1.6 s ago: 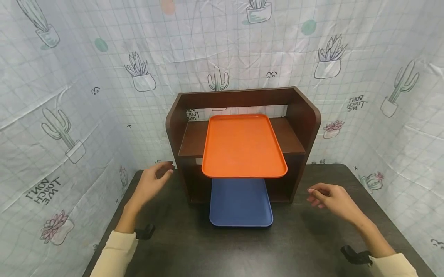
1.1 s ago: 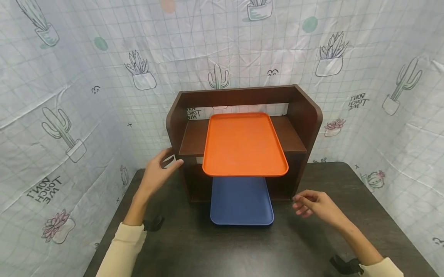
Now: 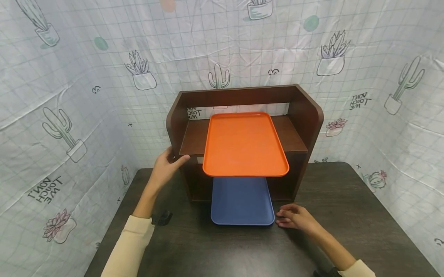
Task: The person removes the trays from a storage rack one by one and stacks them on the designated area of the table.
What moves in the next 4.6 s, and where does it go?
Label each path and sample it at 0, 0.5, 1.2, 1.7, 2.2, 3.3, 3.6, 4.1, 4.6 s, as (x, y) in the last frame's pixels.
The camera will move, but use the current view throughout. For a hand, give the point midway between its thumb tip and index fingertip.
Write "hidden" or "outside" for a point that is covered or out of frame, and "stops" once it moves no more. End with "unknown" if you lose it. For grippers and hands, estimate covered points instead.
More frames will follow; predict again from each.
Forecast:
blue plastic tray: (241, 195) (241, 195) (243, 193) (247, 191) (252, 193) (253, 192) (251, 192) (250, 194) (250, 196)
right hand: (288, 210) (279, 213) (276, 212) (277, 207) (280, 205) (286, 205) (287, 202) (290, 198) (294, 196)

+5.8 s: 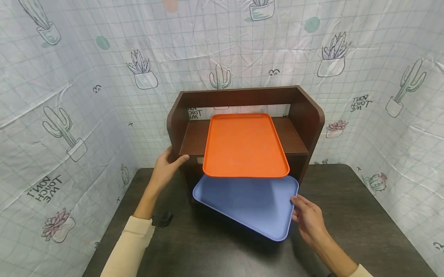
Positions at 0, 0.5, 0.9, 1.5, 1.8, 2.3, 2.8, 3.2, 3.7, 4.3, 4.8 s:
blue plastic tray: (248, 201) (248, 203) (249, 206) (251, 211) (252, 214) (251, 225) (249, 232) (248, 237) stops
right hand: (298, 194) (299, 192) (302, 192) (302, 197) (301, 199) (298, 207) (296, 213) (293, 216) (293, 221) stops

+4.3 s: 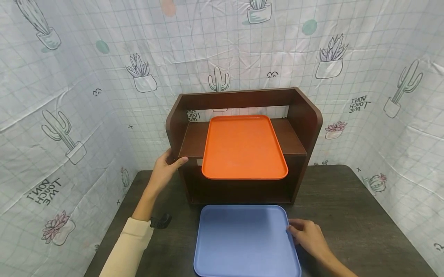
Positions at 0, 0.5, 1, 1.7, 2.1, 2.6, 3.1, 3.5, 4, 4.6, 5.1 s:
right hand: (294, 223) (294, 226) (294, 225) (289, 203) (284, 190) (280, 177) (278, 171) (275, 167) (269, 166) stops

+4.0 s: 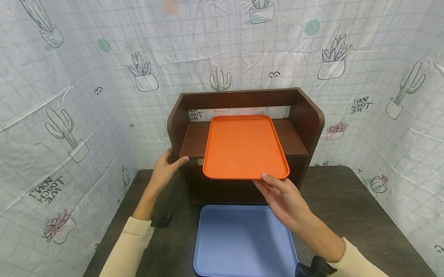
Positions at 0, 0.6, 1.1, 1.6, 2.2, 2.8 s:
orange plastic tray: (245, 145) (245, 146) (245, 148) (247, 149) (254, 147) (255, 149)
right hand: (270, 167) (268, 167) (271, 169) (278, 168) (287, 163) (292, 162)

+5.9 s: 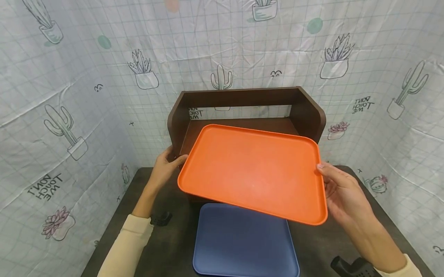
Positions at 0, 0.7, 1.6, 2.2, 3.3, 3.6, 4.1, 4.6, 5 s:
orange plastic tray: (255, 172) (255, 185) (252, 198) (251, 205) (251, 218) (252, 220) (251, 226) (251, 231) (249, 236)
right hand: (324, 166) (323, 176) (317, 184) (313, 189) (307, 200) (307, 203) unknown

